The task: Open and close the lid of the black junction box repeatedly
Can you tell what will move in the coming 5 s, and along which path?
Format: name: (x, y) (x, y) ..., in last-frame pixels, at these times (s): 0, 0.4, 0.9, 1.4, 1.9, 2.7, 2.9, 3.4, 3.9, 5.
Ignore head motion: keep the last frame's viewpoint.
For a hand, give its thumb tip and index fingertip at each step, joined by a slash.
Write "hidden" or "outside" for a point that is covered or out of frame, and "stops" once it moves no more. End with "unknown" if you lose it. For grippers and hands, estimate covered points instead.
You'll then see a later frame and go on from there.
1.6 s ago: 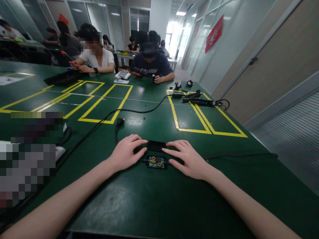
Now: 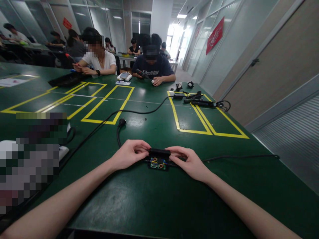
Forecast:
black junction box lid: (159, 153) (159, 155) (159, 158) (159, 161) (160, 161) (160, 163) (160, 161) (160, 162) (160, 165) (160, 167)
left hand: (149, 154)/(151, 152) (143, 152)/(152, 152) (143, 152)/(153, 152) (149, 161)/(153, 159) (154, 168)/(161, 157) (157, 168)/(157, 162) (160, 167)/(159, 160) (157, 168)/(159, 162) (156, 168)/(158, 163) (155, 168)/(157, 166)
right hand: (168, 157)/(163, 151) (169, 160)/(162, 153) (171, 164)/(163, 156) (170, 167)/(167, 163) (168, 168)/(167, 162) (164, 170)/(159, 161) (164, 168)/(160, 161) (165, 167)/(162, 162) (166, 168)/(163, 160) (165, 169)/(165, 166)

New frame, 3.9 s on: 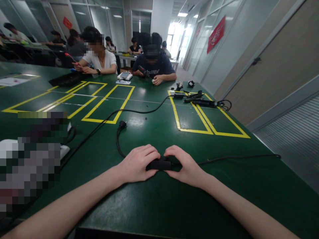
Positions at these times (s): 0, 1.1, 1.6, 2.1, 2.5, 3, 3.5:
right hand: (167, 167)/(164, 160) (165, 169)/(166, 166) (166, 168)/(166, 165) (165, 173)/(160, 160) (164, 171)/(159, 156) (166, 167)/(164, 157) (166, 168)/(164, 159)

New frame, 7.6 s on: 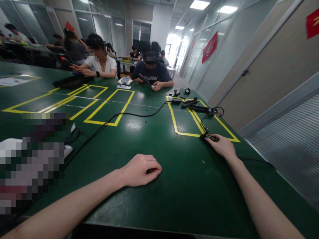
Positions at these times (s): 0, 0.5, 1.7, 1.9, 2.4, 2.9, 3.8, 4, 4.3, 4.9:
black junction box lid: (197, 149) (157, 167) (158, 153) (158, 150) (158, 148) (156, 145) stops
black junction box base: (196, 154) (158, 176) (157, 174) (158, 171) (158, 170) (159, 170) (160, 174) stops
circuit board with black power cord: hidden (158, 173) (158, 163) (158, 161) (158, 158) (158, 158) (159, 160) (159, 161) (159, 158) (158, 156)
left hand: (160, 171)/(161, 175) (163, 182)/(167, 160) (150, 162)/(153, 160) (150, 159)/(154, 157) (152, 164)/(156, 153) (153, 165)/(157, 149) (151, 165)/(156, 152) (150, 157)/(151, 153) (151, 160)/(152, 148) (153, 166)/(153, 149)

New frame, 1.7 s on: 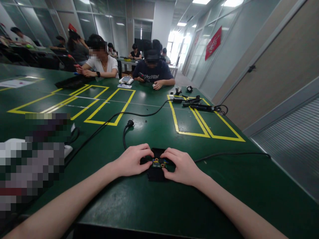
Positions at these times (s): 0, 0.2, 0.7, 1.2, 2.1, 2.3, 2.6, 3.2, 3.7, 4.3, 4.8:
black junction box lid: (158, 153) (159, 150) (159, 147) stops
circuit board with black power cord: (159, 163) (159, 160) (158, 158) (159, 158) (159, 160) (159, 161) (159, 158) (159, 156) (159, 156) (158, 153) (159, 168)
left hand: (151, 162)/(153, 160) (150, 159)/(154, 157) (152, 164)/(156, 153) (153, 165)/(157, 148) (151, 165)/(156, 151) (150, 157)/(151, 153) (152, 160)/(152, 148) (153, 166)/(154, 148) (152, 163)/(153, 149) (148, 151)/(146, 153) (148, 163)/(144, 165)
right hand: (165, 168)/(161, 161) (166, 167)/(159, 158) (163, 164)/(158, 153) (164, 168)/(156, 149) (166, 165)/(161, 151) (173, 163)/(172, 161) (171, 158)/(172, 160) (167, 167)/(163, 144) (166, 169)/(162, 148) (171, 154)/(176, 159) (171, 162)/(183, 170)

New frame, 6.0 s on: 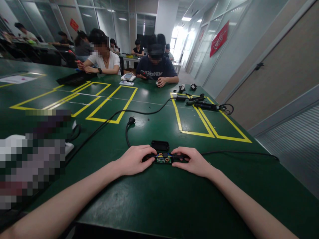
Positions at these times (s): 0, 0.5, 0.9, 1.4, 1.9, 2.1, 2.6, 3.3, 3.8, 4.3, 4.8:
black junction box lid: (160, 145) (160, 145) (160, 145) (160, 145) (159, 145) (162, 145) (163, 147) (161, 153) stops
black junction box base: (163, 160) (163, 159) (162, 158) (161, 157) (162, 157) (162, 157) (162, 157) (160, 157) (157, 158) (157, 159) (157, 155)
left hand: (153, 159)/(156, 157) (151, 156)/(153, 156) (152, 155)/(154, 156) (152, 153)/(151, 156) (150, 145)/(151, 143) (150, 146)/(152, 147) (152, 152)/(154, 146) (154, 161)/(159, 151) (153, 161)/(156, 153) (152, 161)/(156, 154) (153, 158)/(158, 152)
right hand: (171, 164)/(170, 157) (175, 158)/(172, 158) (175, 160)/(173, 161) (172, 158)/(169, 160) (166, 144)/(166, 143) (166, 147)/(167, 145) (168, 149)/(166, 146) (168, 159)/(167, 153) (163, 161)/(162, 154) (159, 162)/(159, 155) (158, 158)/(159, 153)

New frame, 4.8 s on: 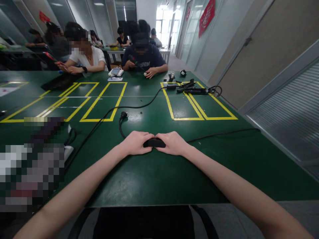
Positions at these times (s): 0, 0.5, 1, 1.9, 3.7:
black junction box lid: (155, 141) (156, 141) (157, 141) (156, 143) (213, 104)
black junction box base: (155, 145) (156, 144) (157, 145) (156, 146) (213, 106)
right hand: (155, 147)/(156, 142) (155, 147)/(155, 142) (157, 147)/(155, 141) (158, 146)/(156, 141) (213, 106)/(217, 107)

